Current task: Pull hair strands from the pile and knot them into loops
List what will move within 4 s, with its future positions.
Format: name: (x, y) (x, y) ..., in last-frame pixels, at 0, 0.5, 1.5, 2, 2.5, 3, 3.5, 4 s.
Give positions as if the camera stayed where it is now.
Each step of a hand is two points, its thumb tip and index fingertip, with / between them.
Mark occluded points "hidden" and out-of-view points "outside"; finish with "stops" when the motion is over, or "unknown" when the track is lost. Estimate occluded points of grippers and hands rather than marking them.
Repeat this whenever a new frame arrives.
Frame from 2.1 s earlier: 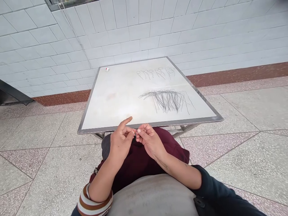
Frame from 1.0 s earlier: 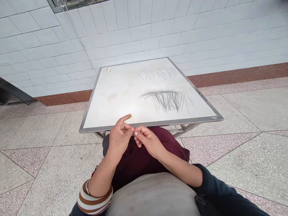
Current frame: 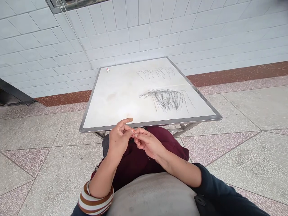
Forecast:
thin dark hair strand: (134, 132) (133, 132) (131, 133) (125, 136) (127, 137) (130, 132) (145, 116) (151, 103)
left hand: (133, 130)/(133, 120) (133, 130)/(131, 118) (130, 129)/(129, 118) (116, 123)/(112, 113) (114, 121)/(110, 112) (127, 121)/(122, 113) (123, 122)/(121, 117) (134, 133)/(134, 129)
right hand: (134, 134)/(136, 138) (134, 134)/(134, 137) (133, 137)/(132, 138) (134, 143)/(134, 146) (149, 135)/(147, 137) (135, 134)/(133, 136) (146, 115)/(144, 117) (150, 103)/(151, 105)

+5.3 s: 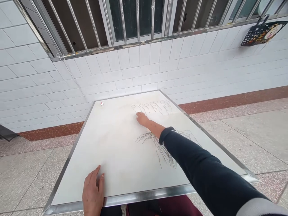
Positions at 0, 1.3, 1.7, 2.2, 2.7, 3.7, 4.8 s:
thin looped hair strand: (135, 110) (114, 192) outside outside outside outside outside
left hand: (102, 175)/(100, 167) (101, 174)/(96, 165) (100, 202)/(104, 183) outside/(106, 200) outside/(116, 203) outside/(119, 211) outside
right hand: (135, 118)/(135, 115) (131, 191)/(127, 190) outside outside outside outside outside

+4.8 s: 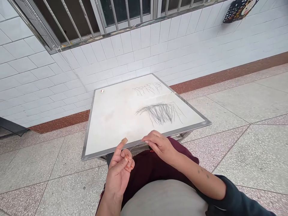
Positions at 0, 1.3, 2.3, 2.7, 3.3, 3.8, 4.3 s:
thin looped hair strand: (137, 146) (139, 158) (135, 160) (137, 161) (149, 131) (142, 136) (142, 143)
left hand: (130, 156)/(126, 140) (131, 175)/(132, 158) (136, 160)/(133, 148) (131, 166)/(130, 154) (111, 166)/(107, 155) (118, 146)/(118, 139) (128, 147)/(129, 140)
right hand: (147, 141)/(142, 142) (146, 147)/(141, 152) (140, 159)/(139, 164) (143, 156)/(139, 159) (155, 132)/(152, 134) (153, 137)/(149, 138) (152, 141)/(147, 140)

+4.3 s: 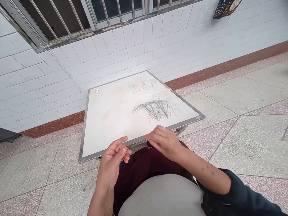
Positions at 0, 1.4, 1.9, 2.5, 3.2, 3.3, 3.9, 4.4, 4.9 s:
thin looped hair strand: (140, 142) (139, 149) (139, 152) (138, 149) (140, 154) (141, 154) (136, 152) stops
left hand: (125, 146)/(126, 139) (136, 150)/(135, 139) (140, 152)/(138, 140) (137, 151)/(135, 140) (135, 152)/(132, 140) (136, 152)/(132, 140) (133, 149)/(128, 139) (136, 149)/(128, 137) (135, 149)/(129, 136)
right hand: (149, 138)/(144, 138) (143, 146)/(142, 149) (146, 145)/(145, 150) (143, 148)/(140, 150) (140, 153)/(139, 151) (139, 154)/(140, 151) (136, 152)/(137, 149) (138, 151)/(138, 148) (140, 150)/(140, 153)

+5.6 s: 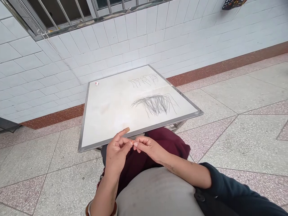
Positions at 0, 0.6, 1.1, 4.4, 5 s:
thin looped hair strand: (134, 143) (127, 144) (129, 148) hidden hidden
thin looped hair strand: (132, 83) (132, 83) (132, 83) (112, 97) (111, 124)
left hand: (133, 140)/(128, 129) (121, 137)/(115, 128) (109, 139)/(102, 131) (106, 133)/(106, 129) (109, 125)/(104, 122)
right hand: (134, 143)/(136, 149) (133, 148)/(134, 151) (137, 151)/(139, 156) (120, 103)/(119, 104) (125, 134)/(126, 135)

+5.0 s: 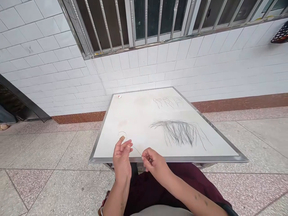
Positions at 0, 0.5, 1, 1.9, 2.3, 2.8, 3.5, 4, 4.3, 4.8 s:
thin looped hair strand: (131, 144) (136, 163) (139, 166) (142, 166) (139, 165) (140, 164) (151, 175) (160, 163) (151, 174) (150, 175)
left hand: (128, 144)/(123, 138) (135, 162)/(123, 144) (139, 171)/(127, 149) (141, 168)/(133, 151) (134, 164)/(130, 151) (133, 164)/(131, 151) (138, 187)/(139, 164) (124, 188)/(125, 171) (133, 174)/(129, 154) (146, 177)/(148, 158)
right hand: (142, 159)/(143, 160) (145, 159)/(139, 160) (141, 167)/(136, 169) (141, 165)/(146, 158) (140, 164)/(142, 161) (145, 158)/(139, 157) (158, 166)/(149, 169) (168, 158)/(160, 161) (160, 167)/(151, 168) (152, 179)/(151, 186)

